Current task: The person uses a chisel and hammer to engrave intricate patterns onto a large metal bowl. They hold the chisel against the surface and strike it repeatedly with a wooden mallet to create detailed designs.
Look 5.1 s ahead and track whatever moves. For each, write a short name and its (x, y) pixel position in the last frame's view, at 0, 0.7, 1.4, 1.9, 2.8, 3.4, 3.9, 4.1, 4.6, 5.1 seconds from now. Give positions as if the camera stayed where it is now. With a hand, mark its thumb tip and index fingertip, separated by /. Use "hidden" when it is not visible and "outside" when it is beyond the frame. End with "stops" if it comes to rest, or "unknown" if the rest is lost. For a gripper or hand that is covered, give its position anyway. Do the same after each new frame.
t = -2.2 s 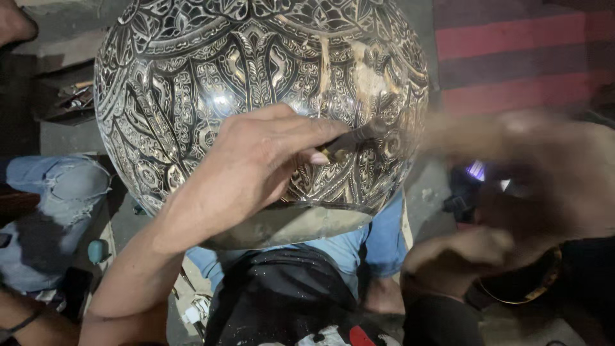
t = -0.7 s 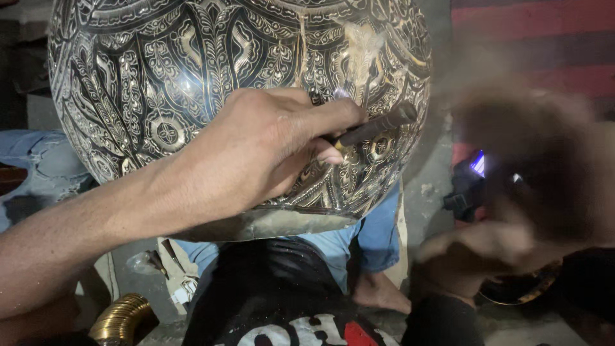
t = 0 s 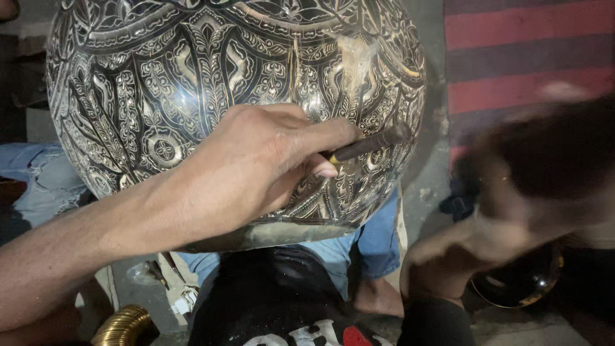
dark metal chisel with yellow band: (368, 145) (375, 155) (378, 155) (377, 154) (349, 141) (356, 103) (352, 100) (351, 103) (359, 102) (365, 99)
wooden mallet stick with red tape: (553, 154) (469, 138) (559, 164) (504, 156) (421, 136) (462, 156) (496, 41) (489, 39) (507, 33) (511, 20)
left hand: (313, 157)/(343, 145) (322, 167)/(347, 162) (322, 163)/(354, 161) (315, 159)/(354, 160) (320, 158)/(341, 148) (324, 143)/(335, 112) (336, 138)/(326, 128) (338, 138)/(327, 128) (312, 133)/(338, 118) (332, 134)/(346, 112)
right hand: (467, 169)/(524, 124) (474, 182)/(513, 137) (484, 189)/(512, 142) (487, 191)/(505, 144) (451, 177)/(470, 135) (413, 158)/(438, 155) (463, 94)/(512, 53) (457, 89)/(497, 49) (464, 69)/(500, 22) (471, 67)/(506, 19)

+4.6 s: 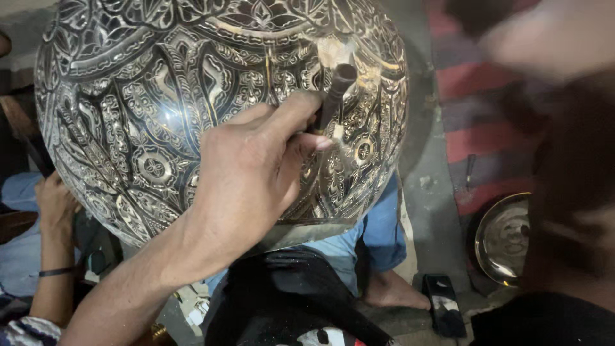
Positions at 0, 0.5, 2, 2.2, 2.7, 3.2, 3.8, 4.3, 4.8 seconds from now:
dark metal chisel with yellow band: (334, 99) (338, 95) (351, 101) (355, 101) (330, 103) (336, 104) (341, 107) (347, 109) (349, 115)
wooden mallet stick with red tape: (476, 14) (477, 1) (429, 25) (497, 22) (336, 27) (328, 23) (319, 52) (478, 23) (368, 43)
left hand: (292, 134)/(315, 116) (310, 132)/(321, 109) (306, 137)/(332, 108) (299, 139)/(329, 114) (313, 146)/(315, 121) (303, 143)/(318, 115) (309, 144)/(322, 110) (294, 148)/(326, 115) (289, 149)/(329, 119)
right hand: (439, 55)/(467, 5) (445, 53)/(472, 0) (449, 71)/(472, 23) (457, 76)/(481, 28) (457, 73)/(479, 26) (446, 63)/(462, 12) (447, 65)/(463, 19) (451, 70)/(468, 25) (455, 86)/(478, 40)

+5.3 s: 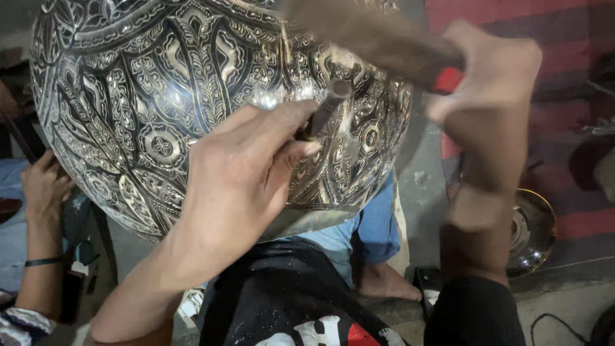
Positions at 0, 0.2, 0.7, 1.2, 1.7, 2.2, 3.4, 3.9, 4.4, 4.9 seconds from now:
dark metal chisel with yellow band: (327, 110) (317, 102) (316, 107) (317, 111) (298, 113) (301, 111) (288, 122) (288, 119) (294, 131) (296, 134)
wooden mallet stick with red tape: (375, 40) (318, 57) (219, 65) (262, 52) (264, 37) (418, 23) (215, 38) (414, 17) (233, 85) (264, 73)
left hand: (304, 138)/(316, 104) (302, 136)/(299, 107) (285, 146)/(298, 109) (289, 150)/(305, 109) (296, 145)/(289, 120) (288, 146)/(288, 119) (288, 155)/(281, 124) (287, 151)/(279, 121) (294, 153)/(285, 134) (282, 157)/(287, 133)
right hand: (437, 87)/(446, 46) (424, 79)/(420, 48) (450, 68)/(448, 32) (445, 74)/(449, 38) (449, 82)/(454, 45) (439, 71)/(443, 34) (428, 71)/(438, 33) (426, 67)/(432, 28) (430, 70)/(439, 30) (432, 73)/(445, 34)

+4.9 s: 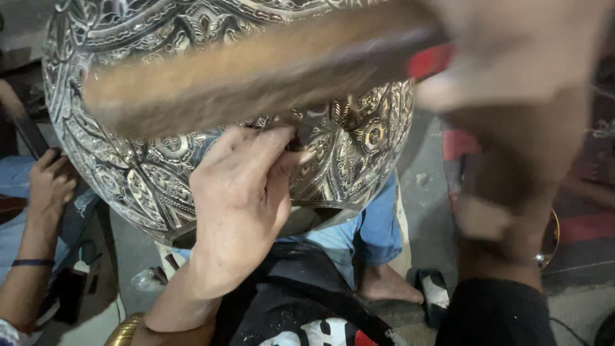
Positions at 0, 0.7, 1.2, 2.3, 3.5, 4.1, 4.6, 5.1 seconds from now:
dark metal chisel with yellow band: (301, 130) (295, 138) hidden (286, 156) (83, 161) (389, 100) (390, 132) (380, 169)
wooden mallet stick with red tape: (269, 72) (279, 66) (231, 132) (226, 88) (477, 134) (411, 165) (444, 165) (449, 181)
left hand: (287, 152)/(293, 128) (286, 162)/(282, 142) (288, 164)/(286, 145) (273, 175)/(280, 159) (158, 162)/(137, 136) (356, 146)/(362, 112) (356, 166)/(384, 129) (312, 153)/(364, 147)
right hand: (434, 73)/(447, 34) (438, 94)/(459, 62) (426, 90)/(439, 51) (435, 88)/(461, 50) (439, 132)/(464, 119) (375, 162)/(389, 149) (396, 169)/(416, 155) (397, 180)/(417, 172)

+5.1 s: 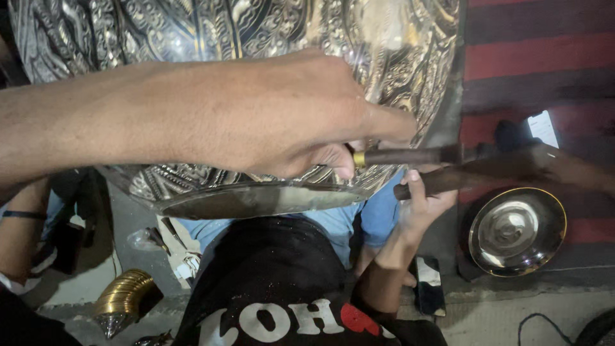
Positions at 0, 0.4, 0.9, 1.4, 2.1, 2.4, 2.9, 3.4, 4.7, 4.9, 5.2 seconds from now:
dark metal chisel with yellow band: (406, 157) (393, 184) (388, 195) (390, 195) (395, 192) (396, 191) (399, 191) (401, 189) (408, 176) stops
wooden mallet stick with red tape: (471, 174) (450, 183) (540, 219) (546, 225) (554, 223) (552, 224) (497, 199) (557, 216) (509, 185) (518, 182) (559, 186)
left hand: (326, 130)/(388, 129) (348, 178)/(396, 177) (379, 154)/(307, 174) (355, 179)/(373, 192) (350, 171)/(379, 196) (355, 172)/(398, 196) (358, 169)/(407, 193) (350, 170)/(411, 176) (347, 157)/(407, 160) (337, 146)/(420, 145) (346, 162)/(428, 145)
right hand: (413, 168)/(437, 161) (385, 171)/(412, 162) (502, 221)/(515, 186) (489, 203)/(512, 175) (488, 196)/(512, 172) (479, 193)/(501, 171) (478, 189)/(501, 169) (474, 183)/(496, 165) (486, 162)/(505, 146) (497, 154)/(528, 142) (484, 164)/(520, 142)

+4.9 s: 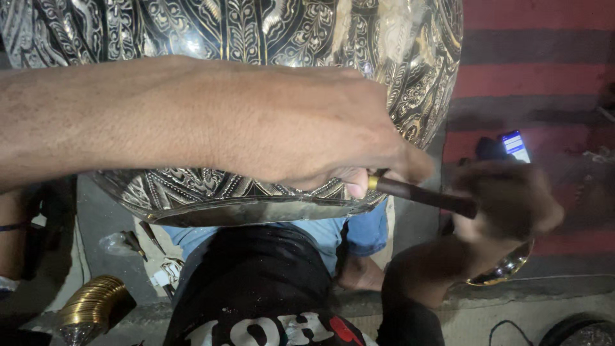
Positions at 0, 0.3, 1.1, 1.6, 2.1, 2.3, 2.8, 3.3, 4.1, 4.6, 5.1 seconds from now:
dark metal chisel with yellow band: (421, 195) (421, 194) (421, 196) (422, 195) (423, 200) (430, 187) (428, 196) (432, 194) (437, 189) stops
wooden mallet stick with red tape: (506, 202) (546, 208) (547, 218) (543, 226) (527, 246) (471, 178) (528, 204) (547, 220) (508, 180) (543, 213) (547, 230)
left hand: (347, 162)/(430, 165) (356, 179)/(437, 166) (354, 175)/(351, 185) (365, 165)/(431, 166) (352, 173)/(368, 186) (354, 152)/(408, 155) (354, 155)/(389, 176) (364, 149)/(375, 174) (371, 157)/(372, 178) (390, 160)/(334, 168) (393, 156)/(394, 181)
right hand: (488, 174)/(516, 165) (476, 183)/(509, 164) (470, 184)/(498, 173) (473, 189)/(499, 179) (452, 187)/(474, 181) (426, 179)/(458, 165) (460, 187)/(492, 171) (494, 200)/(516, 183) (502, 199)/(507, 182) (535, 207)/(544, 193) (497, 189)/(508, 179)

